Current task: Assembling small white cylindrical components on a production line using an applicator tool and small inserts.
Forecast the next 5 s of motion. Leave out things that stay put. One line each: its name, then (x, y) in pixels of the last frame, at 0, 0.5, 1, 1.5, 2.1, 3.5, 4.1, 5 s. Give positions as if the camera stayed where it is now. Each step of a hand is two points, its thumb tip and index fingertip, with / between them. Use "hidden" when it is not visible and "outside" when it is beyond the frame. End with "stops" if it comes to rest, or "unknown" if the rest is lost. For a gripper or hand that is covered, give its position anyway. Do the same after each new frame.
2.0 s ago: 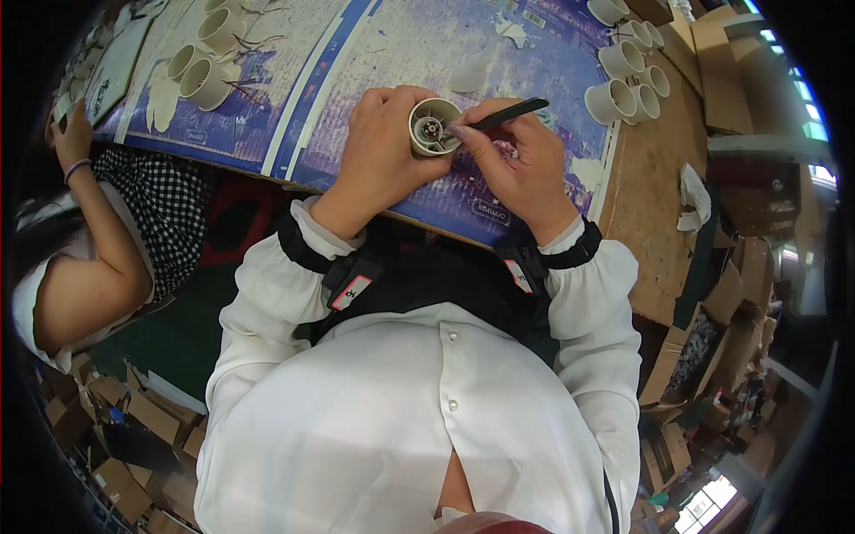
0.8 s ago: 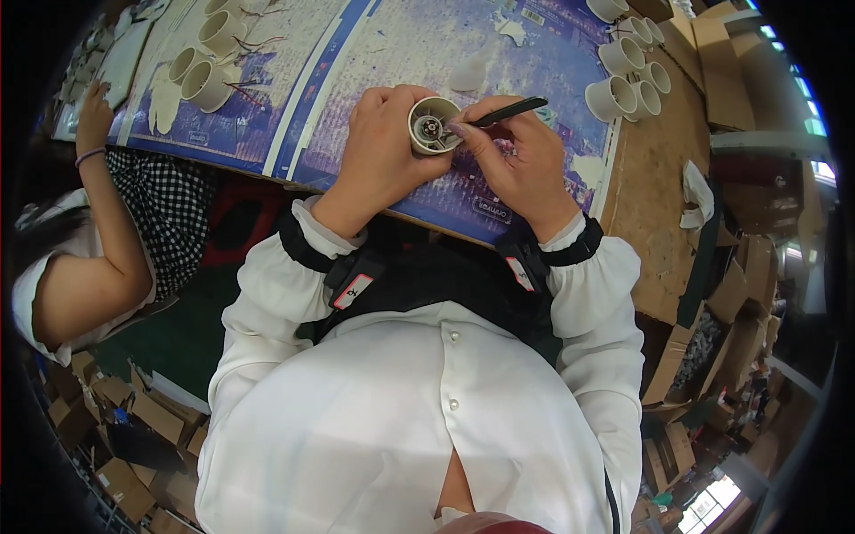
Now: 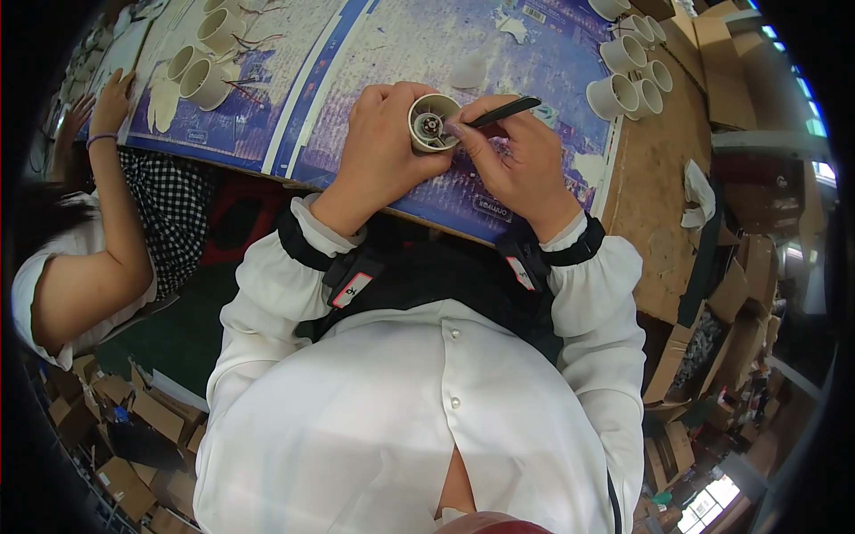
white cylindrical housing with wires: (434, 123) (434, 121) (430, 115) (377, 89) (374, 97) (373, 105) (383, 111) (387, 109)
black tweezers: hidden (495, 112) (562, 123) (565, 134) stops
small translucent glue bottle: (469, 71) (469, 71) (469, 71) (469, 71) (496, 122) (503, 172) (494, 186) (490, 189)
left hand: (441, 146)/(433, 98) (445, 146)/(435, 99) (435, 134)/(424, 89) (395, 109)/(366, 70) (395, 110)/(364, 76) (393, 129)/(369, 83) stops

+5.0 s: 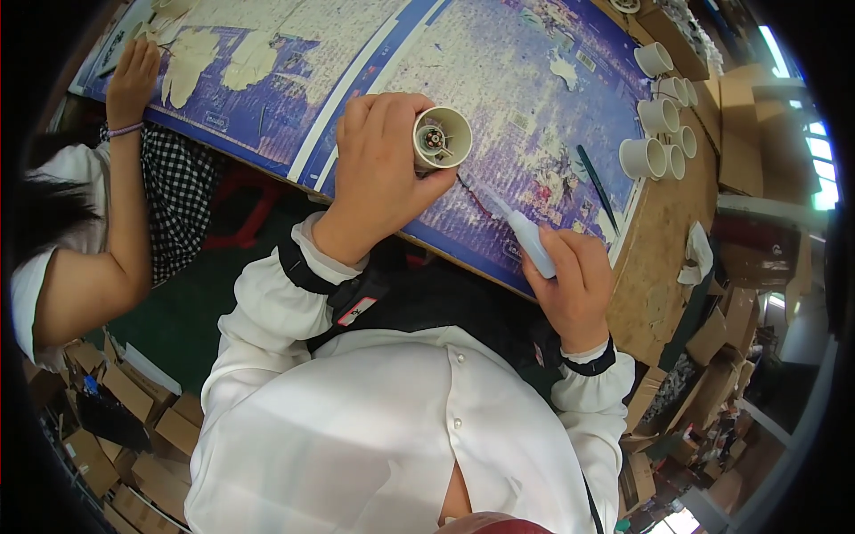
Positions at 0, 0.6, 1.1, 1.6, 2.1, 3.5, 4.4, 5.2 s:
white cylindrical housing with wires: (441, 139) (441, 140) (441, 143) (442, 145) (442, 142) (257, 53) stops
small translucent glue bottle: (529, 240) (531, 241) (531, 242) (535, 246) (634, 239) (669, 231) stops
white cylindrical housing with wires: (657, 116) (657, 116) (657, 116) (657, 116) (657, 116) (659, 117) (520, 97) (473, 138)
white cylindrical housing with wires: (684, 142) (684, 142) (684, 142) (684, 142) (684, 142) hidden (572, 75) (571, 74)
right hand: (531, 252)/(545, 227) (538, 254)/(545, 228) (538, 256)/(544, 230) (542, 257)/(550, 235) (612, 248)/(625, 223) (651, 118)/(680, 111) (542, 123)/(544, 103) (577, 59)/(587, 55)

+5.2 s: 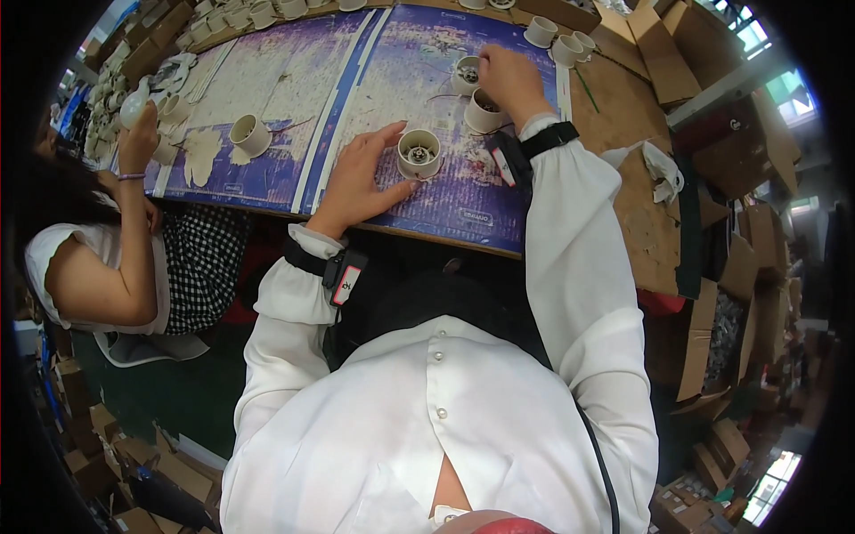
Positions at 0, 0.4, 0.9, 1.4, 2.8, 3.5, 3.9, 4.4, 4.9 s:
white cylindrical housing with wires: (419, 154) (418, 154) (414, 159) (410, 172) (386, 136) (403, 136) (413, 132) (402, 121) (412, 125)
white cylindrical housing with wires: (485, 112) (486, 107) (497, 91) stops
left hand: (410, 188)/(402, 123) (410, 186)/(404, 123) (413, 188)/(411, 124) (416, 191)/(411, 149) (380, 115)/(394, 123) (389, 113)/(405, 130) (394, 105)/(420, 122) (367, 95)/(422, 99) (374, 101)/(420, 100)
right hand: (474, 63)/(483, 56) (488, 94)/(492, 82) (465, 161)/(451, 135) (448, 188)/(439, 171) (428, 150)/(420, 139) (445, 140)/(438, 131) (457, 125)/(453, 108) (432, 137)/(436, 116) (434, 134)/(435, 119)

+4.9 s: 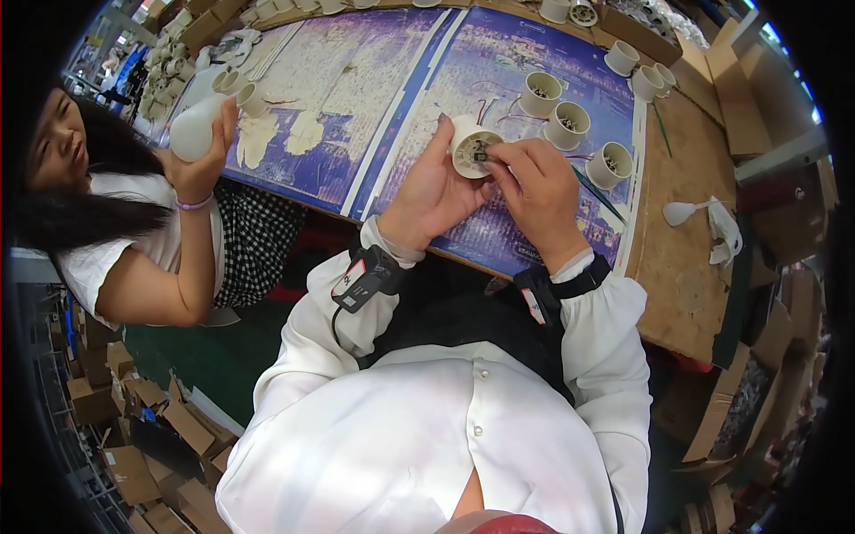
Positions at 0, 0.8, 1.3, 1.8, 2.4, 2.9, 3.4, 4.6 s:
white cylindrical housing with wires: (474, 150) (475, 152) (474, 152) (473, 151) (452, 150) (453, 164) (455, 166) (443, 152)
left hand: (438, 120)/(485, 126) (442, 125)/(490, 132) (445, 126)/(488, 136) (450, 131)/(479, 143) (455, 172)/(455, 117) (463, 197)/(457, 133) (463, 200)/(457, 132) (458, 164)/(452, 120)
right hand: (495, 166)/(496, 152) (494, 170)/(492, 156) (495, 172)/(492, 159) (491, 178)/(490, 168) (500, 177)/(497, 150) (492, 178)/(489, 164) (489, 179)/(486, 169) (476, 183)/(481, 160)

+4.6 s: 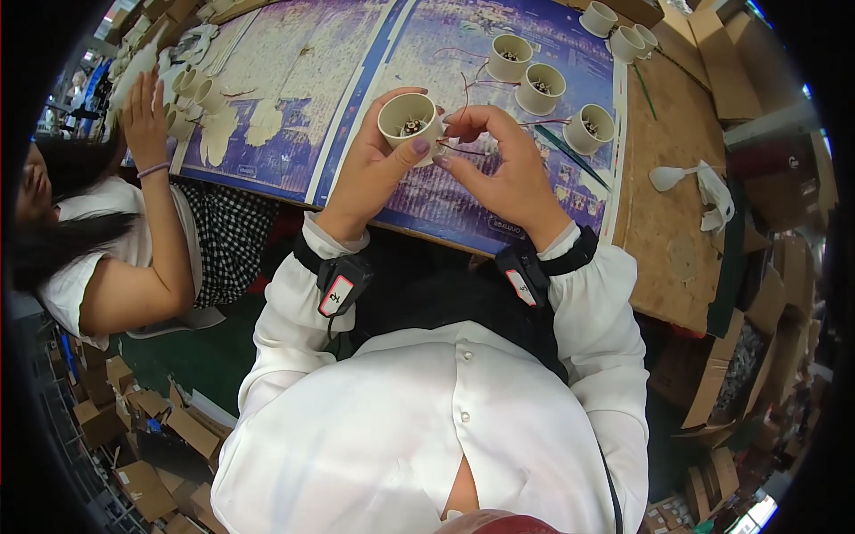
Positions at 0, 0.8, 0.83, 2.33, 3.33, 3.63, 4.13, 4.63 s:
black tweezers: (570, 155) (570, 155) (570, 155) (570, 155) (570, 155) (570, 155) (526, 163) (490, 137)
white cylindrical housing with wires: (410, 125) (435, 143) (435, 143) (415, 134) (398, 125) (406, 137) (429, 151) (427, 154)
left hand: (426, 138)/(418, 91) (463, 177)/(427, 101) (463, 178)/(427, 103) (450, 168)/(414, 95) (431, 135)/(409, 99) (436, 150)/(405, 110) (442, 170)/(419, 128) (440, 175)/(426, 134)
right hand: (448, 156)/(451, 131) (462, 145)/(460, 136) (460, 144)/(459, 136) (455, 152)/(454, 143) (451, 160)/(447, 146) (499, 162)/(497, 139) (560, 173)/(550, 160) (508, 156)/(502, 137)

